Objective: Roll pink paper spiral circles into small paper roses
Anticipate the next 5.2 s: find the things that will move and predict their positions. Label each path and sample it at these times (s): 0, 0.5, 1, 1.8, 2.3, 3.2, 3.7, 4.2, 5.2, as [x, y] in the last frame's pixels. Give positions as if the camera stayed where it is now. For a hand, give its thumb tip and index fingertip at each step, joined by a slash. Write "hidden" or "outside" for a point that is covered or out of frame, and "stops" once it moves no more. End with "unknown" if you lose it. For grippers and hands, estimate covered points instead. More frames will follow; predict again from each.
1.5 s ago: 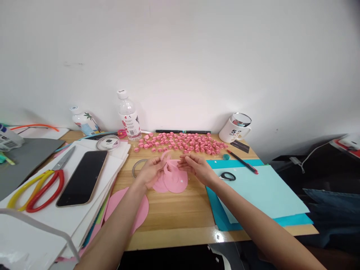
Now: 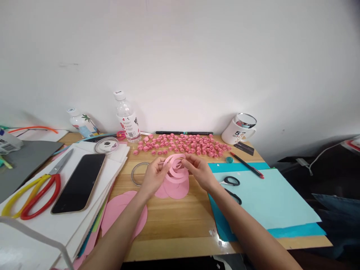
pink paper spiral: [176, 166] [175, 165] [176, 168] [173, 176] [171, 175] [172, 176] [172, 177] [172, 179] [172, 181]
black-handled scissors: [228, 187] [228, 187] [228, 187] [228, 187] [225, 187] [206, 170] [201, 175] [199, 178] [199, 178]
left hand: [174, 163]/[172, 163] [169, 161]/[167, 162] [170, 162]/[169, 165] [173, 164]/[171, 163] [172, 164]/[169, 162] [172, 163]/[170, 166] [172, 163]/[171, 168] [173, 165]/[170, 173] [174, 166]/[170, 173]
right hand: [182, 161]/[177, 159] [188, 159]/[178, 160] [178, 171]/[178, 164] [178, 168]/[175, 171] [241, 191]/[226, 183] [200, 178]/[195, 164] [196, 182]/[188, 176] [195, 185]/[191, 185] [194, 186]/[190, 186]

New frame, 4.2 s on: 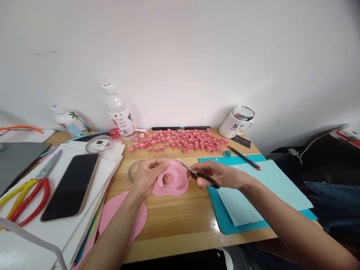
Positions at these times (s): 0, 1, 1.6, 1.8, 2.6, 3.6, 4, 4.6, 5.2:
pink paper spiral: [170, 178] [171, 179] [171, 178] [171, 179] [170, 176] [172, 168] [176, 172] [181, 169] [178, 169]
black-handled scissors: [199, 175] [199, 175] [200, 176] [202, 177] [228, 183] [231, 180] stops
left hand: [171, 162]/[169, 171] [172, 163]/[169, 171] [173, 163]/[171, 169] [174, 165]/[171, 170] [171, 163]/[168, 162] [172, 163]/[170, 164] [178, 167]/[175, 171] [180, 171]/[180, 165] [176, 164]/[176, 169]
right hand: [196, 183]/[191, 182] [195, 184]/[190, 183] [197, 185]/[193, 186] [199, 185]/[195, 188] [238, 188]/[224, 175] [178, 163]/[174, 162] [178, 175]/[178, 169] [188, 166]/[186, 165] [183, 166]/[181, 157]

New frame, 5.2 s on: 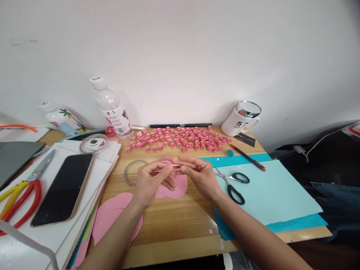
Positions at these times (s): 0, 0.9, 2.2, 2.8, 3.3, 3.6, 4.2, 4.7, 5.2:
pink paper spiral: [175, 172] [175, 173] [175, 175] [175, 179] [178, 185] [179, 186] [175, 176] [175, 176] [180, 184]
left hand: [173, 167]/[173, 172] [174, 168]/[174, 170] [175, 170]/[178, 174] [177, 174]/[178, 184] [181, 183]/[182, 194] [184, 191]/[176, 203] [176, 169]/[173, 184] [174, 170]/[177, 173] [178, 173]/[178, 160]
right hand: [181, 169]/[179, 158] [180, 169]/[181, 159] [179, 171]/[183, 162] [177, 181]/[181, 167] [175, 195]/[174, 171] [172, 209]/[171, 179] [176, 174]/[174, 169] [183, 164]/[185, 163] [184, 162]/[186, 164]

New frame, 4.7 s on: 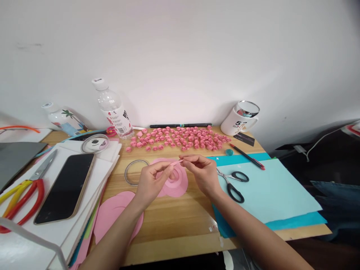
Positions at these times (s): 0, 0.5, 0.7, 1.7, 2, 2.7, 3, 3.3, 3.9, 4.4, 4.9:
pink paper spiral: [175, 174] [179, 182] [177, 186] [173, 181] stops
left hand: [174, 168]/[177, 172] [177, 171]/[178, 159] [175, 167]/[178, 170] [172, 165]/[177, 167] [172, 165]/[175, 167] [175, 166]/[174, 178] [171, 165]/[174, 171] [174, 166]/[173, 176] [174, 166]/[174, 176] [172, 166]/[173, 173] [174, 166]/[176, 173]

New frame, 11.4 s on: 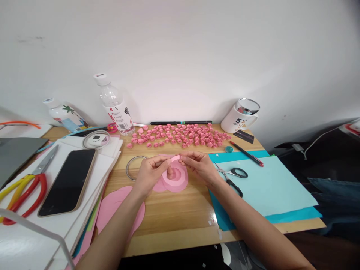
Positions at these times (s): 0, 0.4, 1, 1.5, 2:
left hand: [172, 161]/[176, 162] [175, 162]/[176, 169] [177, 165]/[180, 160] [178, 165]/[178, 178] [177, 164]/[177, 175]

